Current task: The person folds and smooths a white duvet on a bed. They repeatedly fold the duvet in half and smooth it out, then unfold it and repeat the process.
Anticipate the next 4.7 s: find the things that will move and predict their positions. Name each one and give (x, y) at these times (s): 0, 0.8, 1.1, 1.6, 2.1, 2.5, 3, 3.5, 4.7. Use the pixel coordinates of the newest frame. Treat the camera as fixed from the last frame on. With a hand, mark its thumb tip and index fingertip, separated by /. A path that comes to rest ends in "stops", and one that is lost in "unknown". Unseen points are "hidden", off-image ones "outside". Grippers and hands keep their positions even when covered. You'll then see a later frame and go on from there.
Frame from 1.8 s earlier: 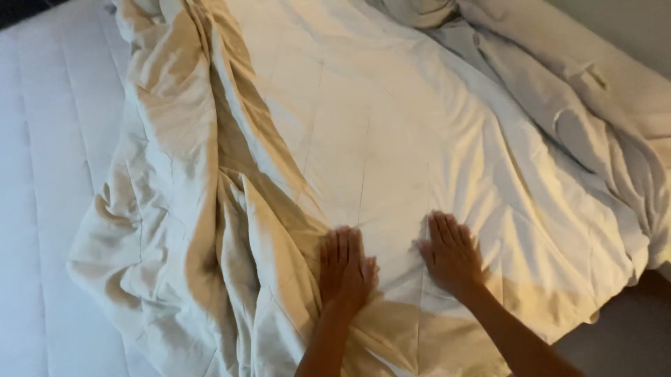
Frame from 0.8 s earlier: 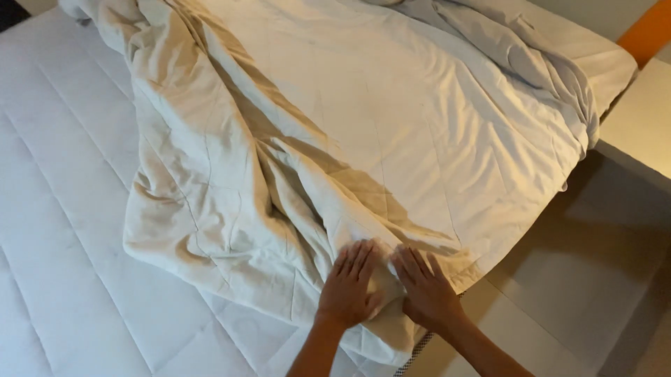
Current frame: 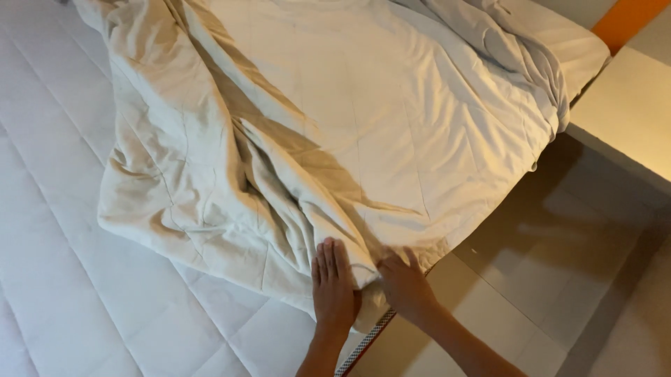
white quilted duvet: (304, 131) (301, 136) (301, 136) (296, 170) (288, 195) (287, 184) (300, 182) (312, 178) (320, 205)
left hand: (351, 279)/(333, 244) (365, 291)/(353, 246) (358, 288)/(350, 243) (356, 283)/(352, 247) (344, 267)/(340, 248) (342, 261)/(343, 247) (348, 255)/(351, 239) (345, 250)/(349, 232) (309, 266)/(303, 245)
right hand: (388, 285)/(380, 266) (376, 282)/(373, 236) (371, 282)/(373, 245) (373, 274)/(379, 238) (371, 259)/(372, 227) (371, 251)/(373, 223) (377, 242)/(379, 219) (381, 236)/(382, 215) (375, 257)/(389, 226)

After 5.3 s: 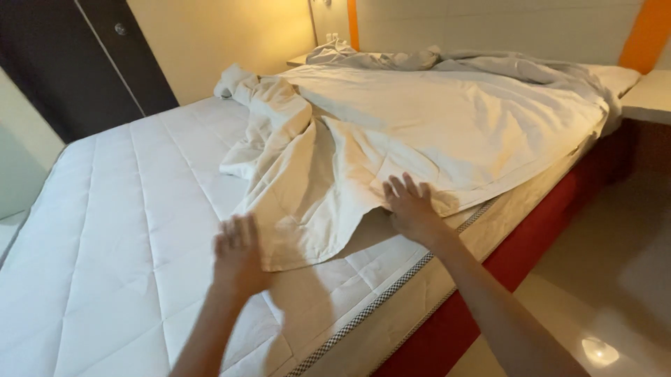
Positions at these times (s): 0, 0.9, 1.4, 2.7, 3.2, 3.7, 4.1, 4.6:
white quilted duvet: (388, 141) (406, 165) (410, 164) (401, 128) (396, 112) (393, 113) (391, 117) (380, 124)
left hand: (272, 273)/(248, 214) (391, 293)/(383, 266) (372, 239)/(383, 195) (348, 212)/(354, 189) (366, 181)/(357, 159) (331, 189)/(337, 172) (321, 190)/(330, 182) (313, 189)/(320, 180)
right hand: (395, 220)/(385, 184) (433, 290)/(426, 248) (395, 249)/(424, 219) (384, 304)/(388, 297) (373, 192)/(392, 173) (353, 184)/(380, 164) (375, 189)/(378, 171) (330, 200)/(353, 190)

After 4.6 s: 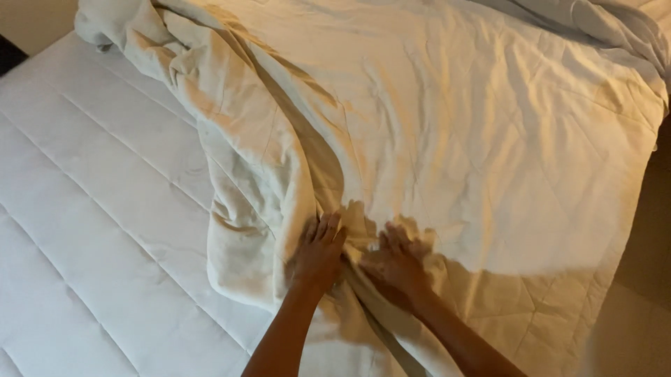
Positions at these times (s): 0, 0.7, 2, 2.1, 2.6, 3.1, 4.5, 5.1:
white quilted duvet: (404, 157) (397, 163) (312, 67) stops
left hand: (341, 254)/(343, 236) (315, 247)/(320, 232) (288, 262)/(267, 218) (285, 268)/(260, 217) (208, 376)/(137, 296) outside outside outside
right hand: (365, 265)/(380, 239) (342, 277)/(336, 252) (309, 268)/(325, 227) (300, 261)/(319, 213) (272, 365)/(313, 252) outside outside outside

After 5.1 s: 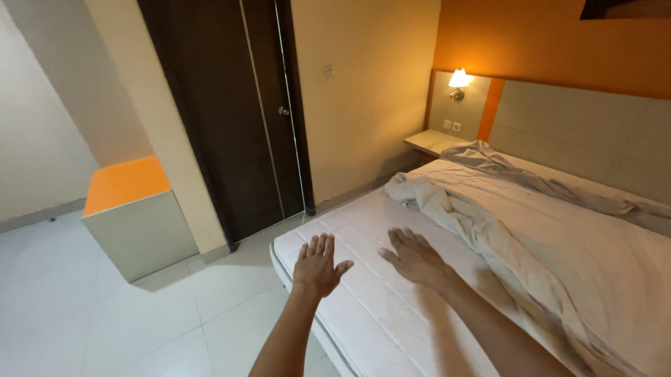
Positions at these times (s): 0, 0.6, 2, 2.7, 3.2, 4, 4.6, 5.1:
white quilted duvet: (545, 251) (545, 251) (545, 251) (545, 251) (545, 251) (545, 251) (509, 243) (492, 244)
left hand: (353, 261)/(329, 234) (317, 207)/(304, 187) (299, 145)/(299, 129) (336, 136)/(341, 125) (360, 137)/(367, 129) (410, 178)/(420, 172) (424, 203)/(435, 199) (421, 206)/(432, 204)
right hand: (383, 252)/(394, 231) (338, 204)/(358, 188) (312, 147)/(329, 137) (358, 139)/(373, 135) (371, 145)/(385, 144) (420, 187)/(436, 183) (437, 203)/(457, 204) (428, 211)/(438, 211)

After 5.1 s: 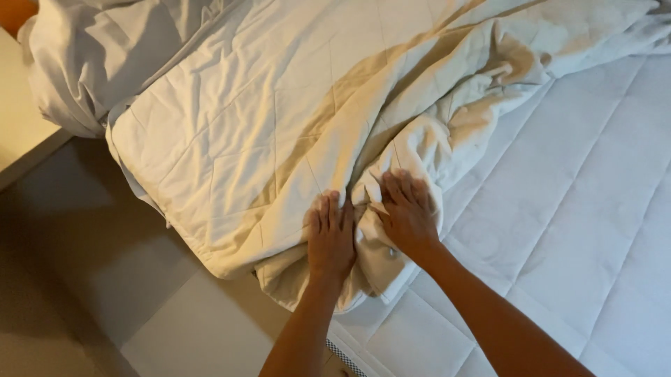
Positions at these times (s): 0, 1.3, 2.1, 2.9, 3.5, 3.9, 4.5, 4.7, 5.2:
white quilted duvet: (362, 110) (373, 118) (356, 135) (382, 141) (388, 158) (390, 163) (387, 160) (382, 163) (371, 169)
left hand: (349, 228)/(346, 200) (375, 260)/(349, 227) (370, 233)/(347, 200) (391, 274)/(368, 246) (326, 280)/(308, 251) (320, 301)/(315, 282) (333, 345)/(318, 317) (303, 333)/(296, 307) (314, 338)/(309, 307)
right hand: (377, 211)/(384, 184) (398, 237)/(422, 196) (403, 214)/(415, 199) (476, 280)/(480, 255) (362, 282)/(362, 248) (372, 287)/(368, 272) (391, 319)/(394, 303) (379, 318)/(382, 298) (337, 333)/(340, 283)

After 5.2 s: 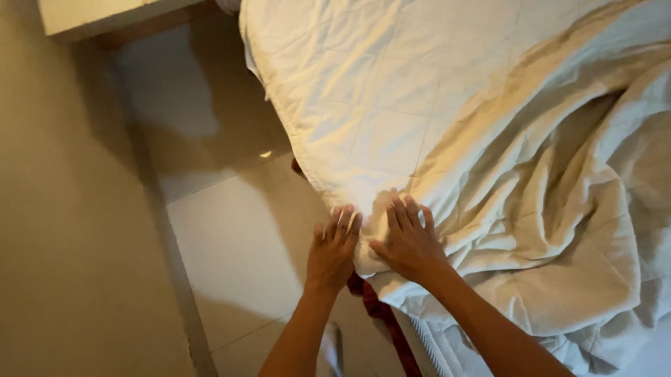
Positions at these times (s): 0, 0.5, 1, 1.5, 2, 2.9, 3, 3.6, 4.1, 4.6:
white quilted duvet: (461, 115) (474, 125) (478, 128) (477, 120) (463, 155) (481, 157) (484, 165) (507, 185) (502, 177) (489, 175)
left hand: (348, 241)/(355, 211) (345, 275)/(344, 245) (419, 281)/(416, 251) (412, 304)/(417, 279) (424, 334)/(436, 313) (441, 329)/(442, 305) (447, 348)/(449, 321) (443, 354)/(441, 322) (460, 302)/(459, 273) (484, 303)/(492, 271)
right hand: (372, 243)/(392, 201) (386, 274)/(401, 226) (442, 282)/(437, 248) (451, 302)/(441, 284) (462, 332)/(467, 303) (478, 338)/(476, 304) (482, 357)/(483, 324) outside/(516, 339) (542, 345)/(597, 294) (519, 295)/(537, 259)

